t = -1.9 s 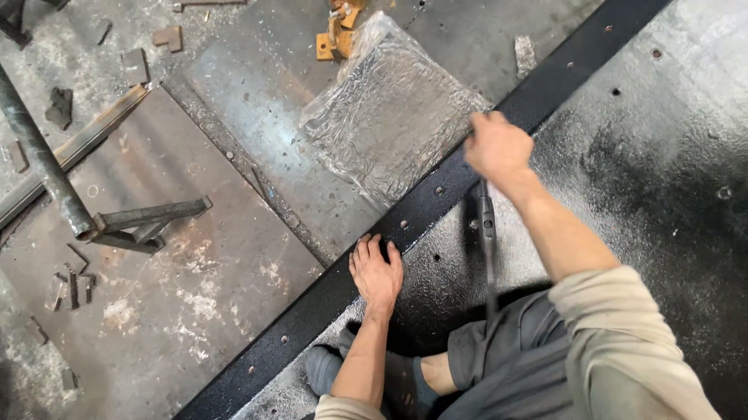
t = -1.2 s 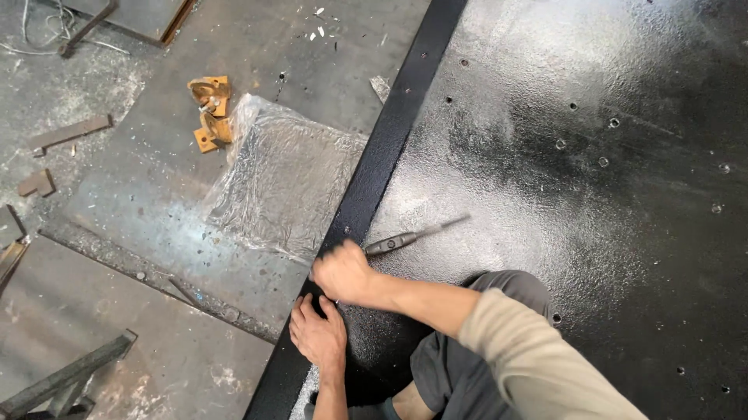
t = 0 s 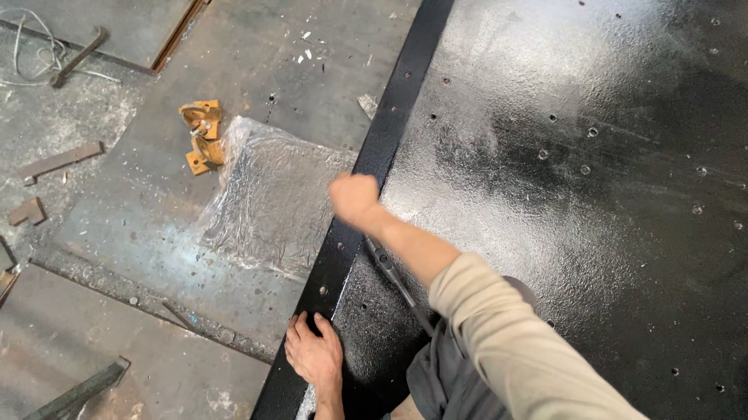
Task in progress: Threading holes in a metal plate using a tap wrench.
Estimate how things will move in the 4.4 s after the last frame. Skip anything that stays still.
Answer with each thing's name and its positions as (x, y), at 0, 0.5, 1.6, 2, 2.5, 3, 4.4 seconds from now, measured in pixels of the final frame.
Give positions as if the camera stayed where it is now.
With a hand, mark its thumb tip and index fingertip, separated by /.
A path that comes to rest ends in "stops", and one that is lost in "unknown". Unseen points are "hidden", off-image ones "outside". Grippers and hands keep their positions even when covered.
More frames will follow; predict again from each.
left hand: (317, 316)/(302, 313) (313, 312)/(298, 310) (314, 319)/(299, 316) (312, 324)/(298, 323) (309, 328)/(293, 327) stops
right hand: (339, 205)/(342, 207) (454, 242)/(461, 252) (343, 241)/(344, 233) (398, 244)/(409, 233) (390, 284)/(402, 255) (385, 291)/(396, 262) (395, 252)/(367, 249)

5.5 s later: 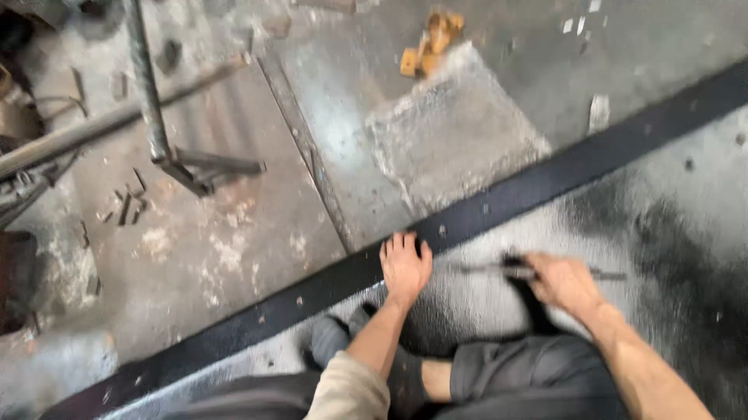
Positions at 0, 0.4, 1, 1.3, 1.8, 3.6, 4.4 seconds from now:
steel tap wrench: (532, 272) (538, 277) (489, 272) (481, 265) (488, 245) (499, 253) (496, 258)
left hand: (426, 243)/(414, 232) (430, 234)/(418, 221) (430, 230)/(417, 216) (427, 230)/(415, 217) (451, 251)/(450, 243) (540, 333)/(548, 326) (438, 267)/(431, 276)
right hand: (536, 278)/(527, 258) (521, 277)/(533, 276) (486, 273)/(481, 259) (481, 273)/(477, 263) (467, 241)/(475, 247) (476, 255)/(495, 254) (531, 261)/(548, 253)

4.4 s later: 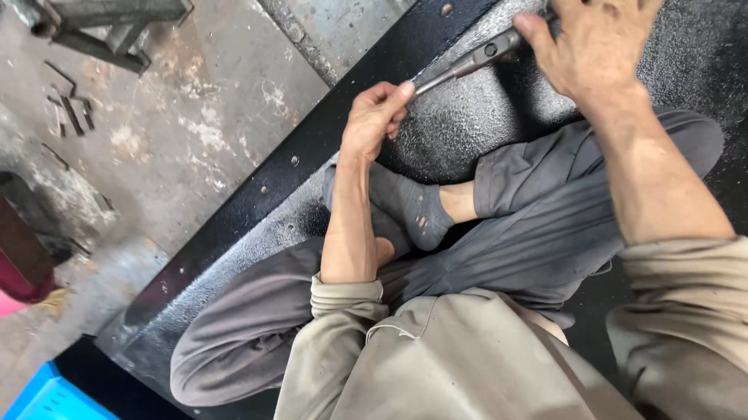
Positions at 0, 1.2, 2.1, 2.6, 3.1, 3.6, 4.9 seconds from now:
steel tap wrench: (491, 49) (446, 92) (484, 80) (464, 80) (487, 74) (467, 90) (476, 79)
left hand: (416, 88)/(411, 104) outside/(466, 4) (486, 86)/(497, 74) (484, 65)/(455, 41) (481, 83)/(487, 54) (469, 97)/(482, 85) (496, 81)/(504, 27)
right hand: (540, 35)/(565, 14) (448, 122)/(415, 148) (498, 98)/(516, 103) (465, 120)/(460, 134) (537, 60)/(560, 32) (507, 116)/(529, 123) (423, 136)/(420, 140)

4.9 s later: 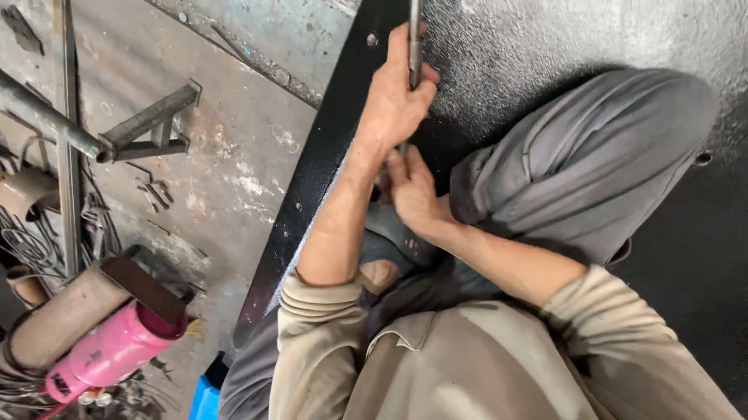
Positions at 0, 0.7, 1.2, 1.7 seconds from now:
steel tap wrench: (414, 84) (417, 106) (415, 105) (429, 107)
left hand: (426, 82)/(413, 29) (439, 106)/(463, 94) (427, 91)/(392, 75) (427, 116)/(428, 66)
right hand: (389, 153)/(393, 155) (455, 133)/(476, 128) (432, 152)/(448, 150) (471, 88)/(476, 50)

